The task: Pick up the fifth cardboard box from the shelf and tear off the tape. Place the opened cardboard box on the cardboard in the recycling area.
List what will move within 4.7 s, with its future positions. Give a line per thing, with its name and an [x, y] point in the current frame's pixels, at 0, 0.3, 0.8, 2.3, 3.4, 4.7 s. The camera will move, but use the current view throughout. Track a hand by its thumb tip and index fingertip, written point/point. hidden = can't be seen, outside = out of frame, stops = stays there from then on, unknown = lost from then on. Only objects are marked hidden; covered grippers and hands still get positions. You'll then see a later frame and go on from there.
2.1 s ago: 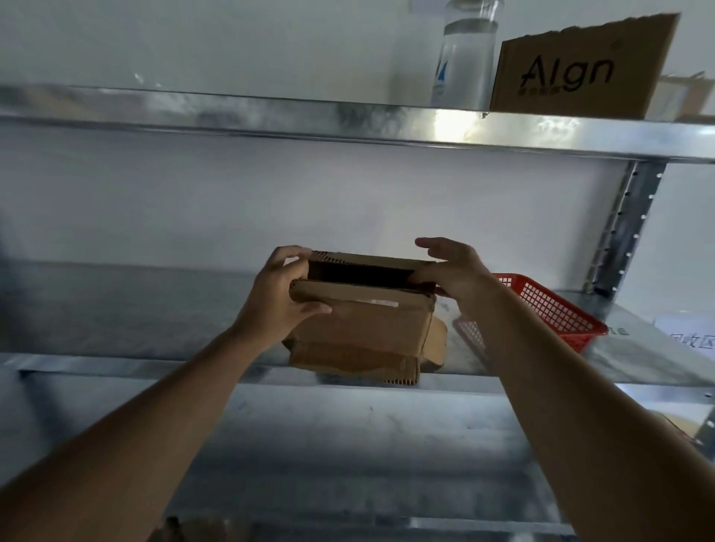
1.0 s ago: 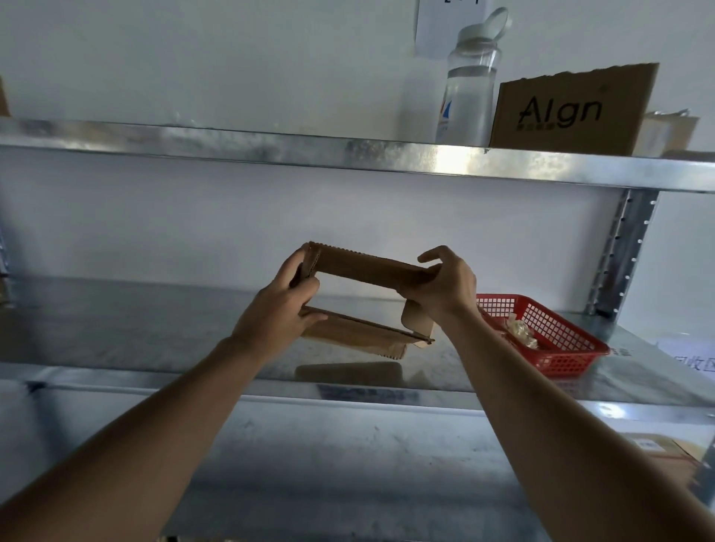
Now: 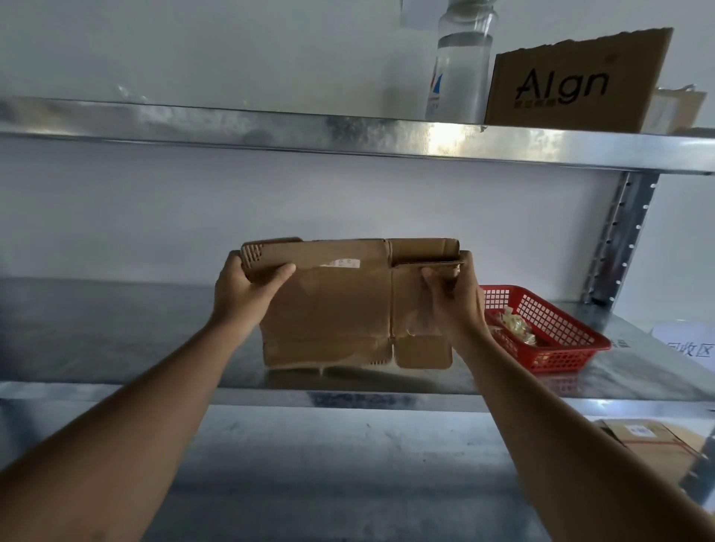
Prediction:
wide brown cardboard box: [355, 304] [361, 311] [354, 349] [357, 353] outside outside
left hand: [291, 268]/[262, 255] [298, 282]/[282, 284] [316, 324]/[290, 304] [309, 360]/[291, 334] outside/[518, 454] outside
right hand: [429, 266]/[442, 258] [428, 267]/[461, 249] [394, 335]/[394, 328] [390, 362]/[414, 341] outside outside

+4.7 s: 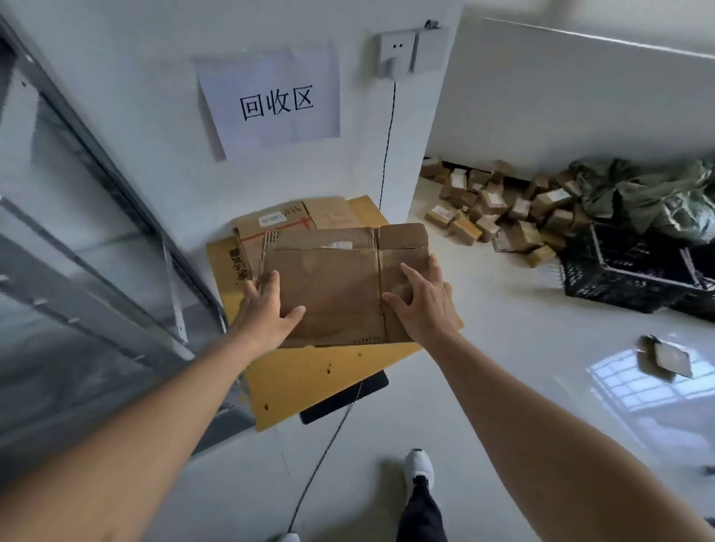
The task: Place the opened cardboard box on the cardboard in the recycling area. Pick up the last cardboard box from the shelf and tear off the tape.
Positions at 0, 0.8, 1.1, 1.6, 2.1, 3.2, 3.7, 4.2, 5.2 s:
wide brown cardboard box: [341, 286] [317, 235] [306, 235] [305, 239] [306, 234] [291, 247] stops
left hand: [301, 305]/[271, 271] [301, 251]/[265, 239] [292, 252]/[260, 241] [302, 256]/[291, 232] [302, 250]/[289, 231] [320, 200]/[273, 166] outside unknown
right hand: [385, 293]/[404, 263] [347, 230]/[350, 214] [330, 237]/[338, 217] [317, 249]/[314, 224] [318, 245]/[316, 219] [348, 188]/[318, 156] [69, 392]/outside unknown

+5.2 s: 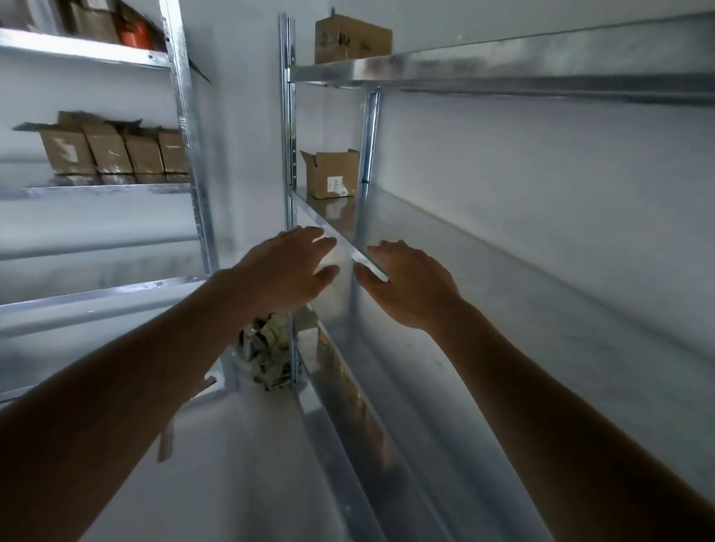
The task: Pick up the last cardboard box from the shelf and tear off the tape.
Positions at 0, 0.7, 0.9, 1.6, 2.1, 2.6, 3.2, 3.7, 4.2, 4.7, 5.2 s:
small cardboard box with white numbered label: [332, 174] [332, 174] [332, 174] [339, 172] [345, 171] [369, 177] [440, 223] [547, 287] [624, 331] [666, 346] [636, 327]
left hand: [335, 264]/[332, 234] [300, 199]/[302, 186] [303, 193]/[305, 185] [306, 186]/[322, 171] [323, 182]/[332, 174] [354, 193]/[368, 184] [423, 250]/[449, 235] [522, 315]/[556, 300] [581, 338]/[608, 332] [583, 343]/[620, 334] [583, 294]/[607, 283]
right hand: [356, 262]/[368, 248] [302, 194]/[316, 195] [304, 183]/[316, 189] [320, 171]/[343, 173] [328, 174]/[354, 171] [350, 174]/[379, 181] [414, 225]/[453, 239] [505, 288]/[583, 321] [571, 308]/outside [618, 344]/[655, 308] [659, 345]/[702, 294]

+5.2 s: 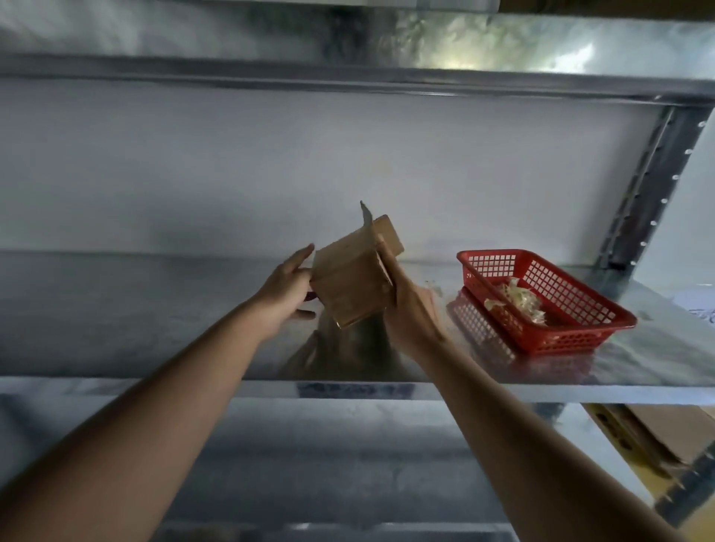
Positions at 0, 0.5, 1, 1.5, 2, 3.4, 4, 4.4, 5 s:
small cardboard box with white numbered label: [355, 272] [339, 270] [373, 315] [376, 318] [377, 319] [367, 315] [358, 314] stops
left hand: [313, 267]/[319, 249] [337, 266]/[319, 216] [389, 326]/[396, 264] [395, 330]/[398, 267] [397, 328]/[399, 265] [374, 270]/[382, 263] [372, 265]/[369, 257] [369, 267]/[364, 272] [376, 266]/[368, 268]
right hand: [380, 278]/[381, 233] [334, 303]/[367, 271] [417, 292]/[414, 285] [412, 309]/[411, 291] [437, 299]/[413, 291] [405, 281]/[399, 281] [419, 273]/[414, 280] [412, 273]/[416, 267] [401, 285]/[401, 270]

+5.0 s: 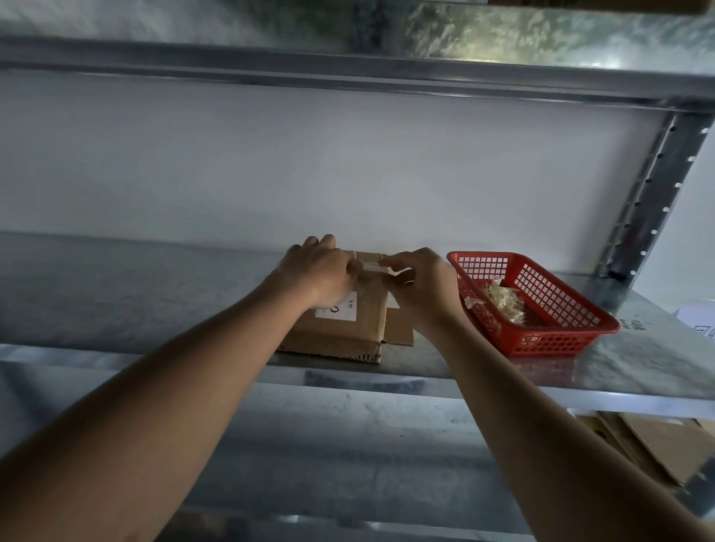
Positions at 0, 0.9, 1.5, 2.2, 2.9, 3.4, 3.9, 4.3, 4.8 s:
small cardboard box with white numbered label: [338, 305] [338, 306] [336, 305] [338, 306] [347, 303] [385, 301] [396, 299] [391, 302] [358, 305]
scrap of clear tape: hidden hidden hidden hidden [396, 275] [480, 288] [493, 291] hidden hidden
left hand: [357, 257]/[351, 261] [365, 261]/[350, 259] [365, 261]/[349, 259] [369, 262]/[352, 261] [376, 260]/[356, 265] [413, 261]/[393, 270] [426, 258]/[405, 265] [407, 251]/[404, 249] [364, 257]/[332, 262]
right hand: [378, 276]/[379, 262] [378, 292]/[384, 285] [383, 295]/[377, 296] [373, 294]/[380, 284] [399, 293]/[404, 274] [489, 281]/[489, 277] [495, 290]/[504, 303] [459, 269]/[454, 262] [359, 312]/[379, 262]

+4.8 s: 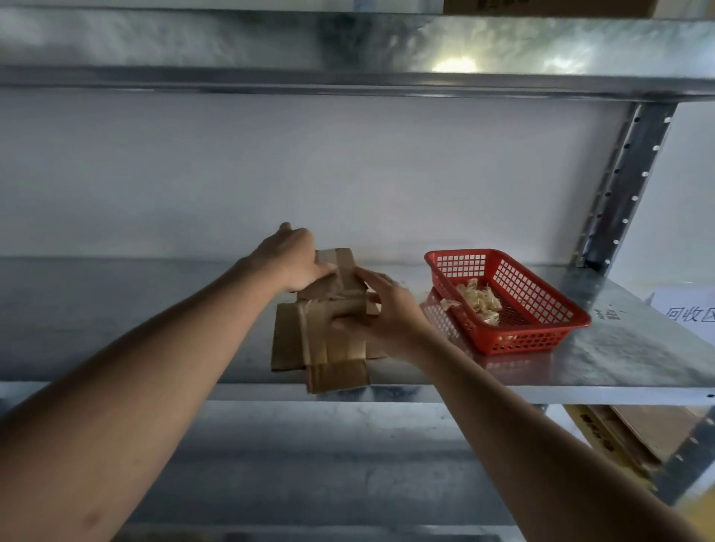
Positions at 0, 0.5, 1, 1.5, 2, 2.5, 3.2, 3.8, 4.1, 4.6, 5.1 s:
small cardboard box with white numbered label: [332, 316] [328, 321] [325, 321] [326, 321] [326, 321] [325, 322] [323, 324] [321, 326] [314, 323] [304, 322] [310, 317]
left hand: [335, 267]/[303, 274] [329, 268]/[345, 262] [348, 278]/[345, 265] [349, 272]/[345, 266] [348, 273]/[344, 268] [346, 272]/[344, 267] [346, 271]/[343, 267] [340, 271]/[336, 272] [328, 273]/[328, 261] [327, 273]/[330, 272] [331, 267]/[345, 262]
right hand: [333, 324]/[352, 270] [363, 310]/[365, 290] [369, 295]/[370, 279] [354, 288]/[350, 279] [354, 285]/[359, 279] [344, 284]/[345, 279] [348, 294]/[350, 292] [332, 295]/[325, 302] [338, 291]/[351, 271] [340, 282]/[340, 289] [352, 283]/[351, 277]

